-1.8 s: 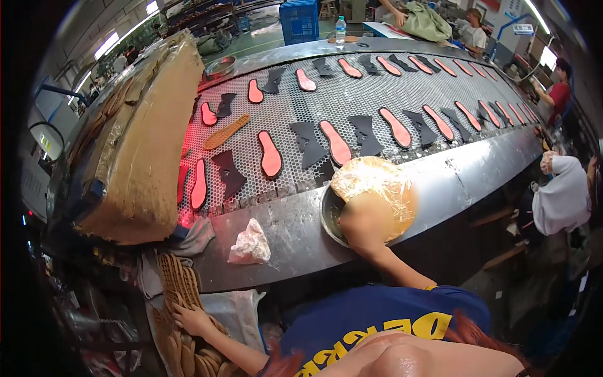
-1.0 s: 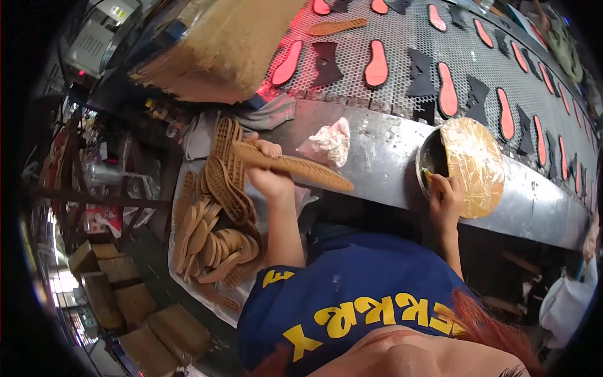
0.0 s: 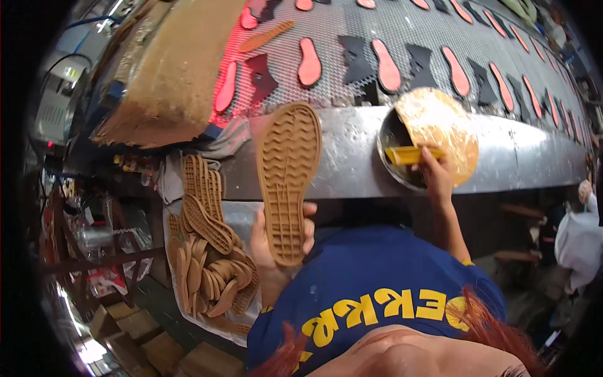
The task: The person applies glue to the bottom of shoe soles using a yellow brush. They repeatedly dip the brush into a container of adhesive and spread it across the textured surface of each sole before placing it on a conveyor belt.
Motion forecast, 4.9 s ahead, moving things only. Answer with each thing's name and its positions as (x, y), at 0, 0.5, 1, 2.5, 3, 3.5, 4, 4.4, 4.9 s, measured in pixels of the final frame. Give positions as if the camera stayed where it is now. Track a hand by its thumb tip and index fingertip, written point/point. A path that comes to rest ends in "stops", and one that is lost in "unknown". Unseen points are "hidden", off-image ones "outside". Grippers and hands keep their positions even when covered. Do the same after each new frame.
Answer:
yellow glue brush: (411, 155) (416, 134) (393, 132) (364, 214) (380, 198) (409, 156) (416, 150) (393, 150) (364, 179)
tan rubber shoe sole: (286, 181) (339, 163) (352, 168) (341, 159) (355, 170) (282, 169) (286, 179) (307, 192) (322, 185)
left hand: (257, 211)/(291, 189) (307, 185)/(342, 174) (303, 195)/(353, 179) (280, 168)/(342, 150) (295, 165)/(354, 158) (302, 179)/(270, 153) (316, 204)/(252, 160) (339, 224)/(275, 168) (326, 188)/(330, 147)
right hand: (426, 148)/(421, 143) (445, 152)/(434, 139) (405, 161)/(404, 141) (392, 217)/(383, 215) (416, 181)/(403, 190) (411, 166)/(408, 159) (439, 162)/(428, 158) (416, 174)/(408, 161) (378, 225)/(377, 192)

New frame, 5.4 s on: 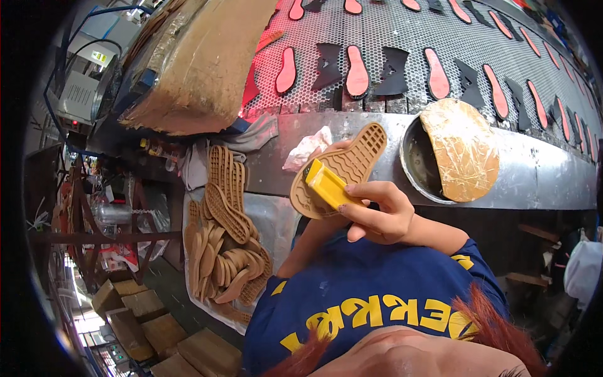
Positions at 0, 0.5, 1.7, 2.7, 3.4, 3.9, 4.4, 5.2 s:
yellow glue brush: (331, 187) (339, 207) (342, 199) (469, 147) (440, 168) (446, 180) (465, 149) (439, 143)
tan rubber shoe sole: (341, 170) (354, 177) (335, 183) (305, 30) stops
tan rubber shoe sole: (226, 212) (226, 212) (226, 212) (226, 212) (230, 201) (282, 175) (383, 173) (406, 185)
left hand: (314, 159)/(346, 145) (333, 163)/(364, 153) (305, 151)/(350, 148) (332, 127)/(302, 103) (250, 204)/(226, 207) (276, 187)/(287, 178) (344, 173)/(396, 175) (366, 186)/(418, 192)
right hand: (343, 242)/(343, 210) (361, 242)/(365, 220) (367, 194)/(354, 190) (491, 163)/(493, 153) (454, 174)/(450, 167) (455, 183)/(453, 178) (484, 175)/(476, 161) (443, 180)/(447, 163)

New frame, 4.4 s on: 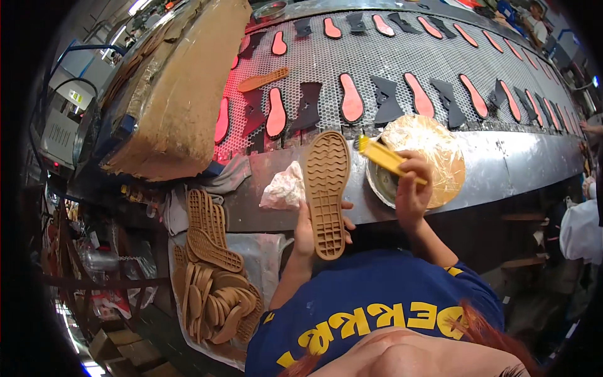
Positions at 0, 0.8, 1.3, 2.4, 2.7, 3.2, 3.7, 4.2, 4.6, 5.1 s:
yellow glue brush: (386, 158) (361, 159) (354, 175) (354, 231) (356, 230) (411, 154) (395, 183) (387, 178) (364, 177) (345, 193)
tan rubber shoe sole: (326, 193) (345, 198) (347, 199) (330, 191) (340, 199) (324, 187) (261, 203) (294, 206) (313, 211) (310, 209)
left hand: (295, 200)/(338, 193) (313, 206)/(359, 202) (310, 207)/(358, 201) (298, 183)/(339, 176) (301, 184)/(349, 181) (304, 190)/(326, 174) (269, 228)/(236, 179) (318, 246)/(264, 195) (345, 253)/(290, 195) (343, 247)/(285, 190)
right hand: (407, 174)/(399, 165) (369, 187)/(372, 173) (367, 198)/(371, 186) (378, 225)/(373, 225) (372, 218)/(370, 220) (428, 152)/(422, 146) (405, 183)/(401, 179) (409, 192)/(403, 182) (374, 199)/(375, 182) (360, 219)/(361, 197)

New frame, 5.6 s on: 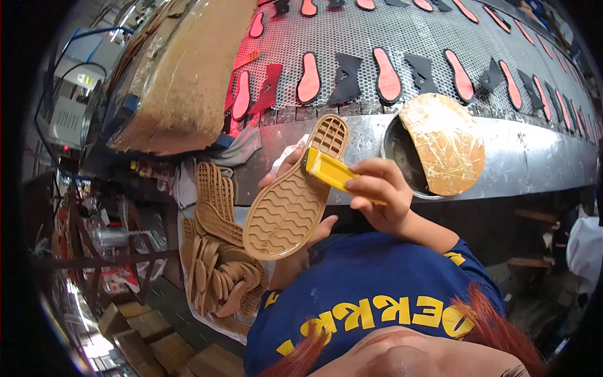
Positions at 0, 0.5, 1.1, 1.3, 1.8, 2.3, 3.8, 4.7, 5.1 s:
yellow glue brush: (336, 173) (300, 206) (299, 212) (298, 210) (315, 210) (294, 137) (446, 153) (420, 173) (437, 163)
tan rubber shoe sole: (296, 190) (306, 183) (313, 188) (317, 189) (305, 195) (287, 191) (298, 22) stops
tan rubber shoe sole: (220, 223) (220, 223) (220, 223) (220, 223) (220, 223) (220, 223) (220, 223) (291, 174) (312, 157)
left hand: (328, 218)/(275, 161) (313, 177)/(309, 147) (322, 204)/(325, 159) (318, 197)/(329, 159) (335, 226)/(332, 163) (242, 167)/(294, 138) (284, 146)/(253, 131) (280, 213)/(277, 185) (319, 202)/(328, 174)
right hand: (347, 206)/(351, 180) (317, 249)/(318, 220) (324, 257)/(319, 226) (330, 250)/(322, 222) (347, 219)/(348, 205) (322, 154)/(309, 147) (462, 165)/(464, 155) (428, 177)/(428, 172) (455, 158)/(450, 154)

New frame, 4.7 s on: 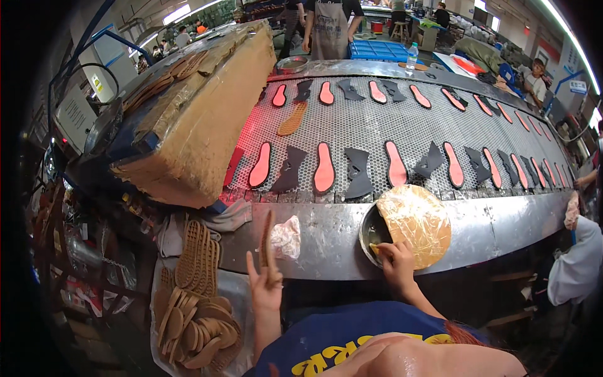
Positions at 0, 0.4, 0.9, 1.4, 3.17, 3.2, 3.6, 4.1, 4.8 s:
yellow glue brush: (376, 249) (390, 240) (365, 219) (356, 225) (381, 226) (385, 228) (384, 245) (392, 238) (352, 252)
tan rubber shoe sole: (268, 245) (289, 231) (335, 242) (343, 246) (326, 227) (321, 223) (280, 245) (308, 258) (323, 262)
left hand: (256, 274)/(255, 253) (291, 267)/(300, 246) (307, 272)/(340, 263) (313, 278)/(343, 264) (306, 248)/(323, 238) (309, 247)/(317, 232) (315, 255)/(284, 220) (326, 281)/(287, 238) (343, 270)/(315, 238)
right hand: (383, 252)/(382, 247) (405, 234)/(401, 232) (369, 245)/(374, 230) (358, 253)/(363, 238) (400, 230)/(400, 226) (402, 232)/(401, 227) (388, 249)/(388, 244) (408, 249)/(405, 243) (358, 276)/(364, 258)

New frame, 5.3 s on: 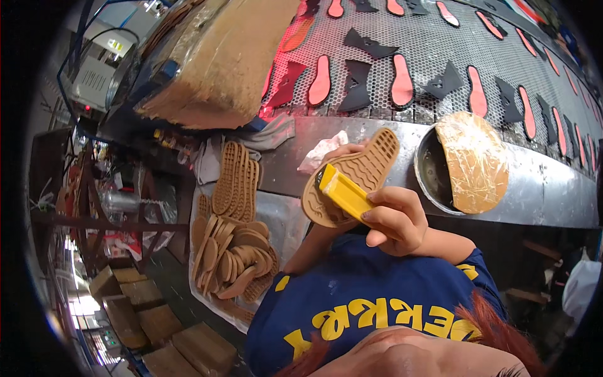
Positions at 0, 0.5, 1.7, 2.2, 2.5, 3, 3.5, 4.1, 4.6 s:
yellow glue brush: (348, 194) (342, 198) (333, 194) (427, 154) (461, 158) (467, 169) (455, 167) (457, 179) (462, 193)
tan rubber shoe sole: (352, 176) (363, 182) (338, 179) (363, 108) (373, 16) (368, 29) stops
tan rubber shoe sole: (226, 177) (226, 177) (226, 177) (226, 177) (226, 177) (226, 177) (236, 175) (283, 151) (346, 190)
left hand: (378, 196)/(353, 146) (347, 181)/(363, 153) (311, 140)/(356, 138) (326, 74)/(362, 66) (352, 45)/(360, 50) (248, 206)/(220, 196) (243, 177)/(221, 172) (285, 166)/(287, 142) (333, 204)/(330, 183)
right hand: (358, 243)/(368, 210) (362, 249)/(366, 213) (367, 193)/(357, 190) (443, 175)/(443, 160) (480, 176)/(486, 165) (480, 177)/(481, 168) (466, 175)/(465, 169) (463, 186)/(464, 180) (467, 192)/(466, 187)

